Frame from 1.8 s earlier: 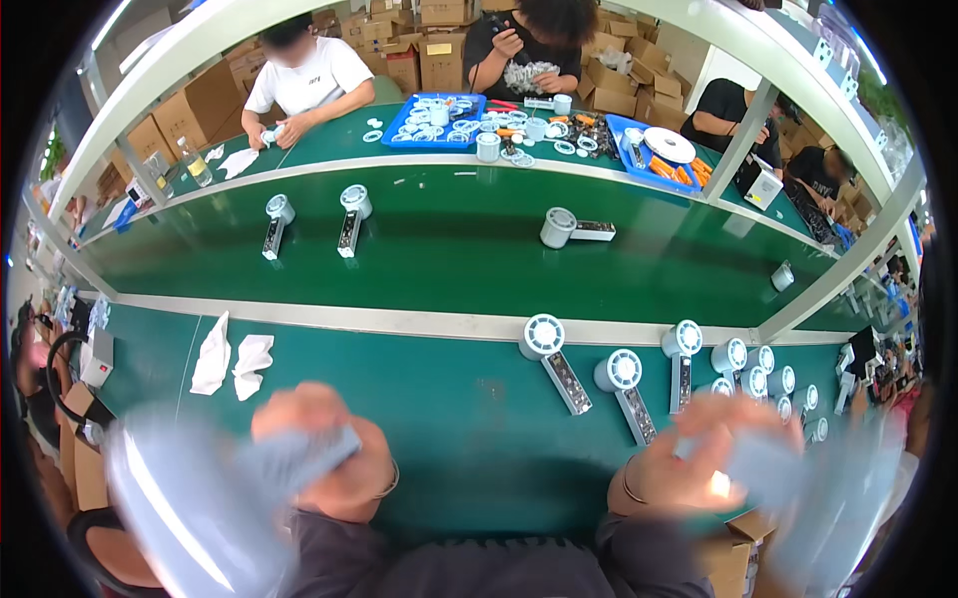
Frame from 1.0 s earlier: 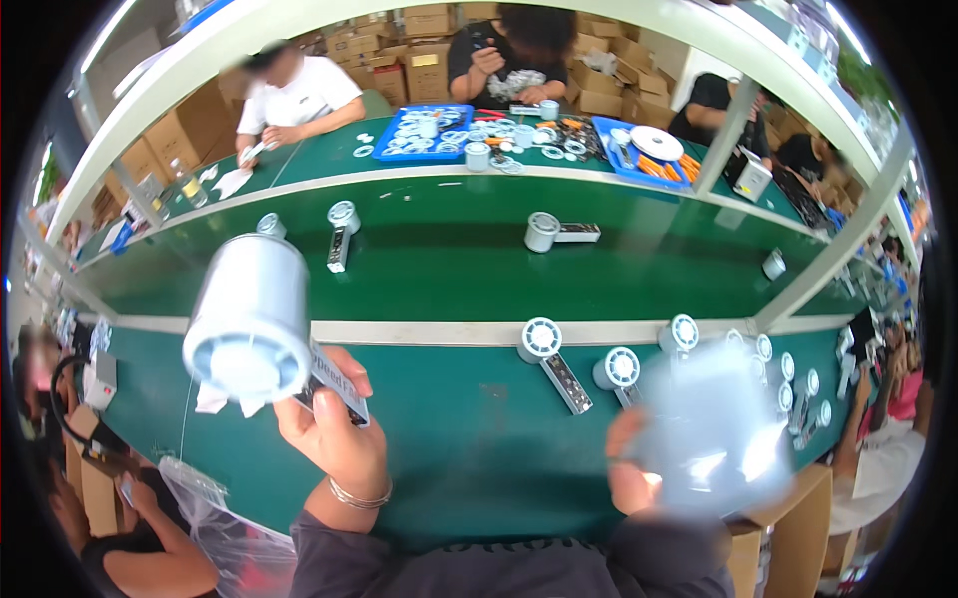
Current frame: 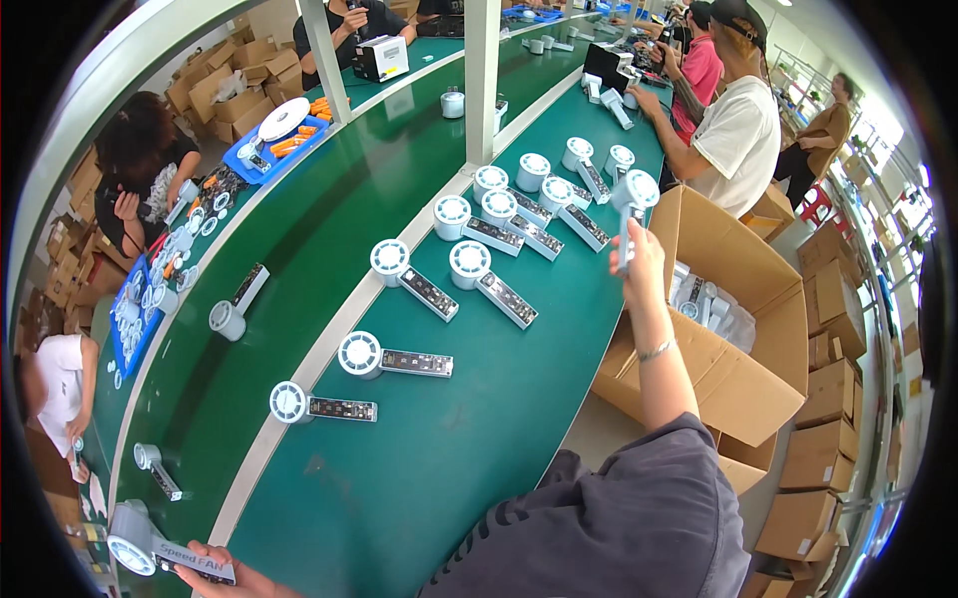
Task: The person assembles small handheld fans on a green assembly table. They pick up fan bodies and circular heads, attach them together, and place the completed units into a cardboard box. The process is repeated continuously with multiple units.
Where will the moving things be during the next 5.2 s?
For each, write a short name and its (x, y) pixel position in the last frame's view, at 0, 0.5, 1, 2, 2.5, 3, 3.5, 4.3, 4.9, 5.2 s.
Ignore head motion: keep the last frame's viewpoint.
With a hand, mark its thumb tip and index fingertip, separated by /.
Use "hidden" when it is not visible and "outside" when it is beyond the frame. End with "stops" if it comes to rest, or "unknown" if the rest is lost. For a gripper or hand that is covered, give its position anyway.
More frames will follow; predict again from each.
light blue handheld fan: (160, 549) (164, 527) (174, 495) (400, 495) (406, 503) (363, 500) (387, 496) (382, 489) (490, 586) (329, 483)
light blue handheld fan: (632, 206) (645, 192) (639, 183) (645, 200) stops
light blue handheld fan: (237, 305) (237, 305) (237, 305) (237, 305) (213, 373) (304, 552) (311, 548) (319, 546) (312, 550) (311, 548)
left hand: (193, 563)/(181, 547) (189, 546)/(180, 529) (191, 530)/(194, 508) (236, 352)/(193, 337) (212, 391)/(184, 370) (304, 566)/(279, 524) (295, 526)/(285, 504) (288, 515)/(288, 509) (296, 508)/(296, 501) (299, 508)/(299, 501)
right hand: (631, 223)/(624, 230) (635, 203)/(645, 213) (628, 193)/(649, 186) (450, 502)/(447, 497) (455, 506)/(439, 490) (419, 517)/(387, 490) (435, 506)/(414, 483) (424, 500)/(422, 480) (574, 564)/(573, 474) (400, 501)/(369, 466)

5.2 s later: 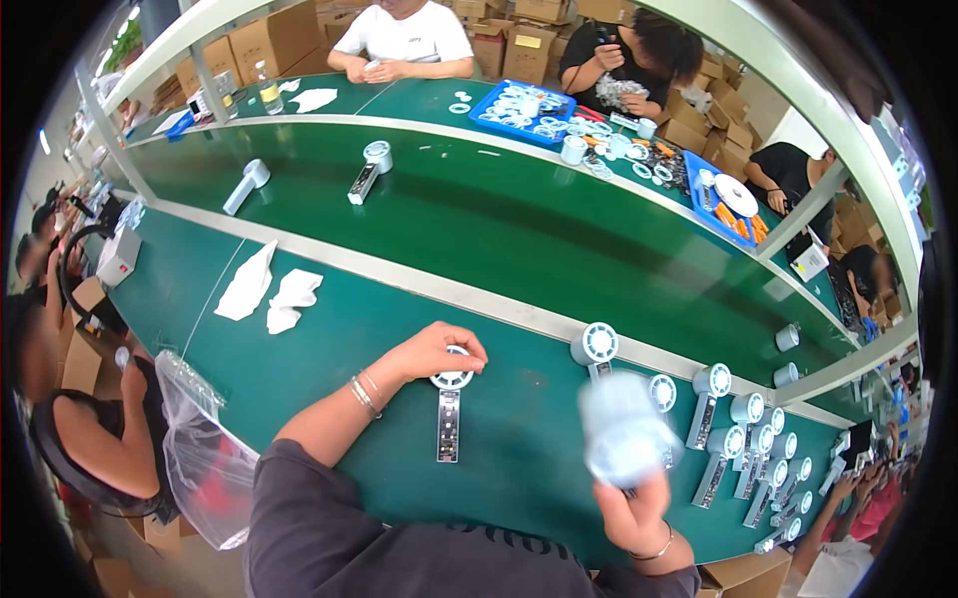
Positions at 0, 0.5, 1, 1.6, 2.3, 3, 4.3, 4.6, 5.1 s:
light blue handheld fan: (626, 437) (755, 550) (759, 435) (613, 280) (596, 199) (555, 221) stops
left hand: (480, 368)/(481, 363) (480, 315)/(487, 315) (467, 315)/(472, 313) (469, 314)/(473, 313) (470, 313)/(473, 312) (440, 296)/(444, 293) (437, 288)/(442, 285) (409, 299)/(413, 295) (432, 424)/(416, 411)
right hand: (598, 489)/(614, 450) (764, 589)/(794, 532) (700, 482)/(735, 401) (621, 321)/(610, 293) (593, 229)/(590, 237) (692, 309)/(699, 305) (757, 539)/(773, 542) (756, 539)/(775, 549) (761, 484)/(776, 480)

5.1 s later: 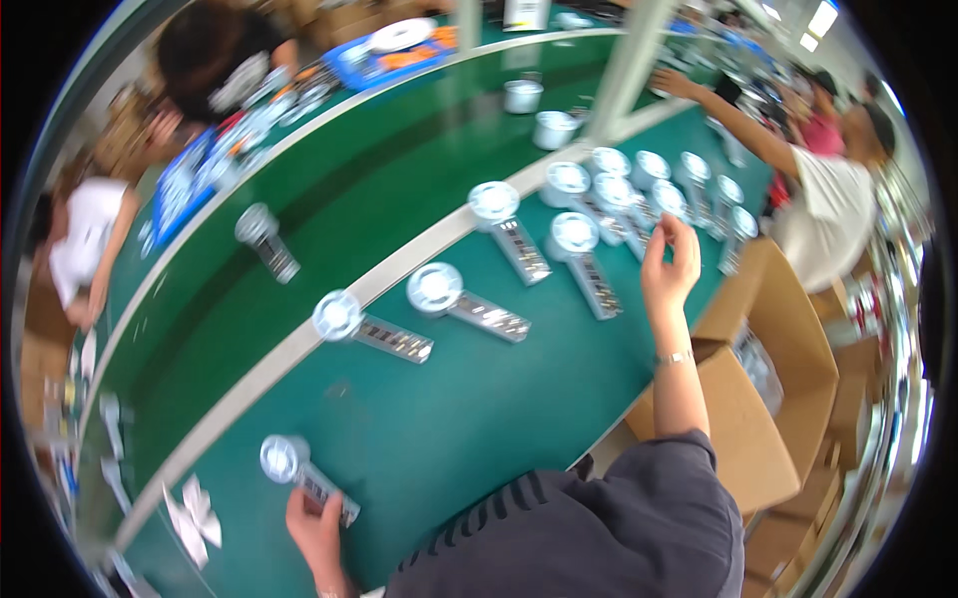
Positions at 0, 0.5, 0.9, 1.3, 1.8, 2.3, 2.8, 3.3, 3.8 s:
light blue handheld fan: (304, 474) (284, 447) (267, 404) (270, 407) stops
light blue handheld fan: (365, 326) (365, 326) (346, 332) (342, 336) (336, 351) stops
left hand: (336, 496)/(320, 499) (312, 464)/(303, 451) (288, 416)/(299, 404) (288, 417)/(299, 404) (294, 417)/(296, 400) stops
right hand: (654, 233)/(665, 216) (398, 363)/(395, 325) (356, 367)/(360, 345) (355, 352)/(350, 339) (351, 367)/(348, 342) stops

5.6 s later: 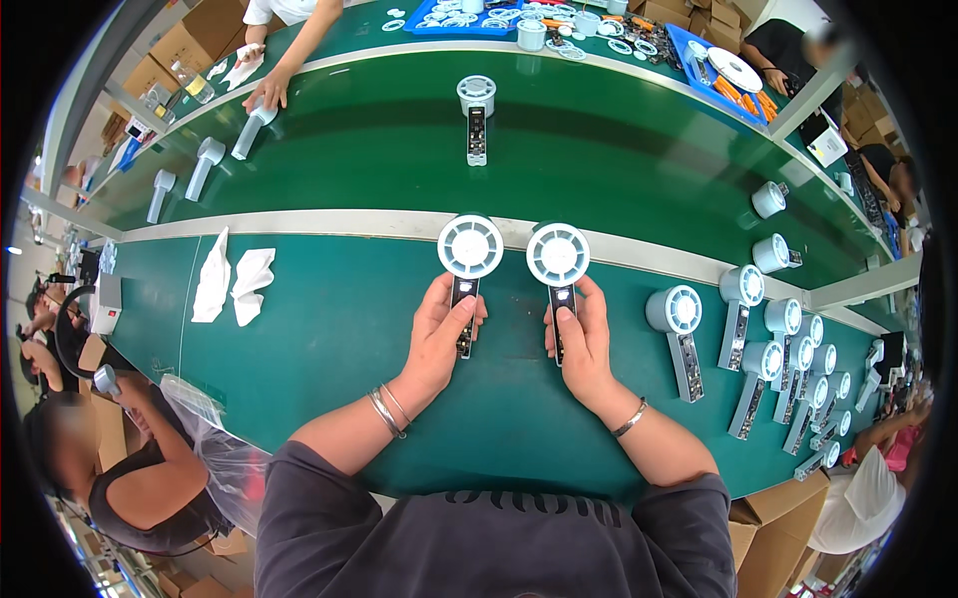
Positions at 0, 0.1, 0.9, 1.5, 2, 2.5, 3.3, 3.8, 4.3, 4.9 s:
light blue handheld fan: (469, 274) (470, 273) (468, 273) (470, 274) (468, 274) (470, 272) (461, 283) (388, 381) (381, 397) (389, 385)
light blue handheld fan: (558, 281) (558, 281) (560, 280) (558, 281) (560, 281) (560, 280) (556, 280) (552, 411) (571, 391) (630, 402)
left hand: (470, 298)/(475, 283) (471, 298)/(475, 283) (470, 297)/(474, 279) (471, 299)/(475, 276) (472, 298)/(475, 277) (475, 297)/(477, 278) (459, 331)/(443, 292) (354, 417)/(356, 378) (366, 426)/(364, 396) (377, 433)/(365, 383)
right hand: (562, 313)/(567, 275) (562, 313)/(569, 275) (562, 311)/(569, 276) (562, 312)/(568, 277) (562, 311)/(569, 276) (563, 309)/(568, 275) (544, 334)/(568, 290) (578, 460)/(574, 414) (583, 435)/(589, 393) (622, 466)/(638, 410)

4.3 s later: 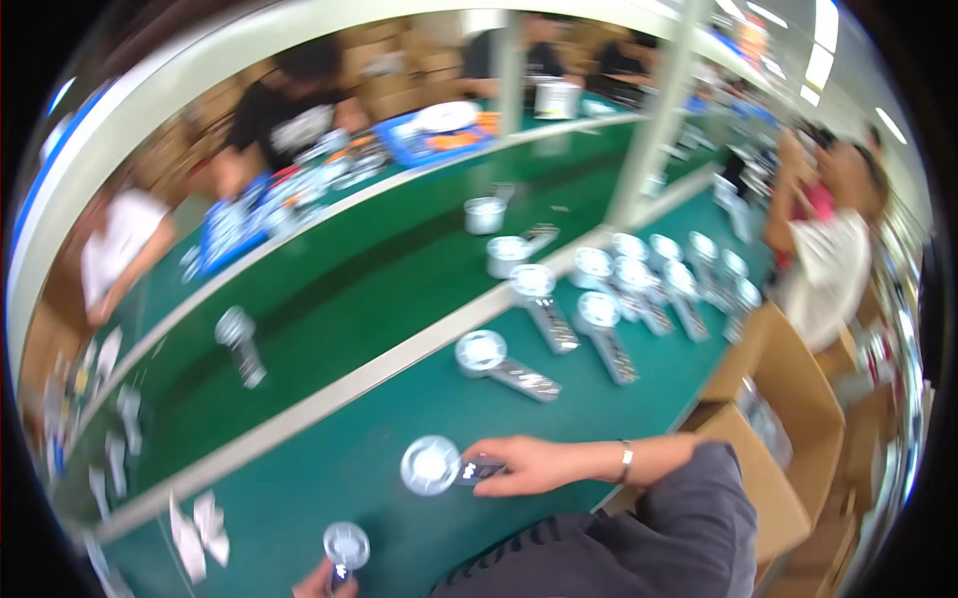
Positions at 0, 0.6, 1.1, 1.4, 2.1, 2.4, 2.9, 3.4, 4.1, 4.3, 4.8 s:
light blue handheld fan: (344, 555) (321, 536) outside (186, 554) (348, 494) (187, 561) outside outside (245, 464) (185, 445) (348, 524)
light blue handheld fan: (448, 466) (470, 447) (715, 514) (599, 352) (444, 457) (728, 417) (644, 491) (621, 438) (538, 474) (498, 452) (456, 468)
left hand: (349, 581)/(333, 561) (338, 572)/(305, 542) outside/(224, 593) (236, 547)/(204, 537) (354, 524)/(327, 494) (252, 565)/(219, 542) (255, 531)/(222, 525) (250, 570)/(217, 562) (287, 490)/(233, 472) (261, 479)/(189, 473) (359, 548)/(338, 521)
right hand: (481, 488)/(466, 458) (502, 490)/(484, 447) (648, 507)/(678, 425) (586, 459)/(564, 357) (470, 477)/(469, 453) (575, 486)/(574, 411) (531, 497)/(555, 385) (572, 491)/(589, 368) (617, 500)/(614, 390) (600, 480)/(561, 340) (479, 481)/(474, 469)

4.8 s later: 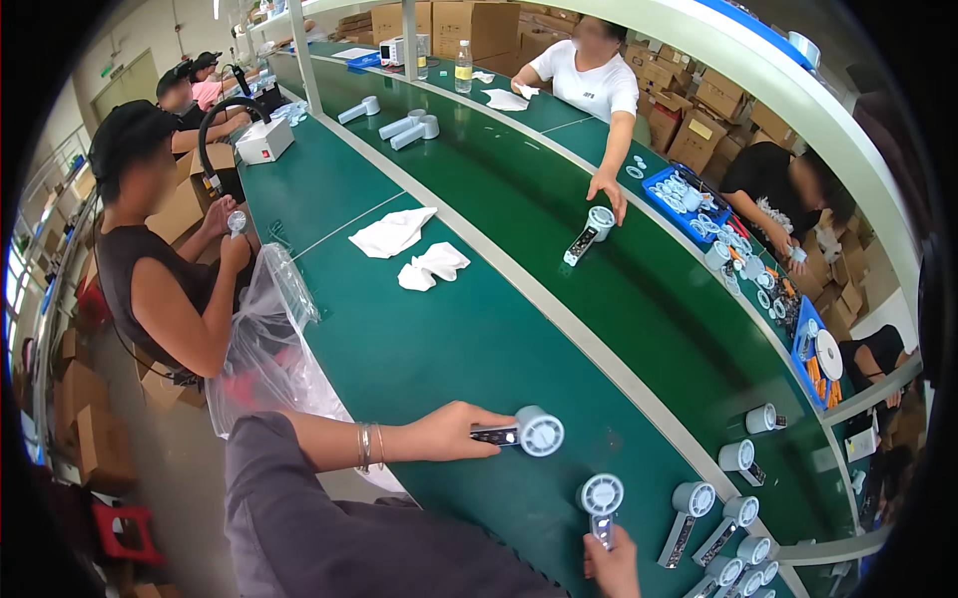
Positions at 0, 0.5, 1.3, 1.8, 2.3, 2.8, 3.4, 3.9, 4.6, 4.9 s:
light blue handheld fan: (524, 432) (387, 459) (448, 307) (348, 344) (346, 431) (622, 298) (650, 296) (619, 237) (615, 251) (615, 251)
light blue handheld fan: (602, 510) outside (825, 581) outside outside (767, 391) (750, 379) (680, 284) (668, 303) (668, 303)
light blue handheld fan: (741, 460) (741, 460) (741, 460) (741, 460) (741, 460) (741, 460) (741, 460) (741, 460) (750, 436) (736, 417)
light blue handheld fan: (765, 419) (765, 419) (765, 419) (765, 419) (765, 419) (765, 419) (765, 419) (765, 419) (765, 419) (766, 389)
left hand: (500, 448)/(521, 420) (505, 442)/(490, 387) (451, 396)/(498, 304) (357, 480)/(339, 433) (373, 481)/(365, 425) (600, 341)/(614, 313) (630, 321)/(633, 288) (617, 260)/(610, 259) (691, 443)/(717, 399) (686, 426)/(705, 392)
right hand: (598, 533)/(601, 523) outside outside/(799, 586) outside outside (745, 427)/(742, 390) (719, 401)/(725, 376) (666, 296)/(668, 308) (753, 412)/(760, 393) (745, 396)/(747, 379)

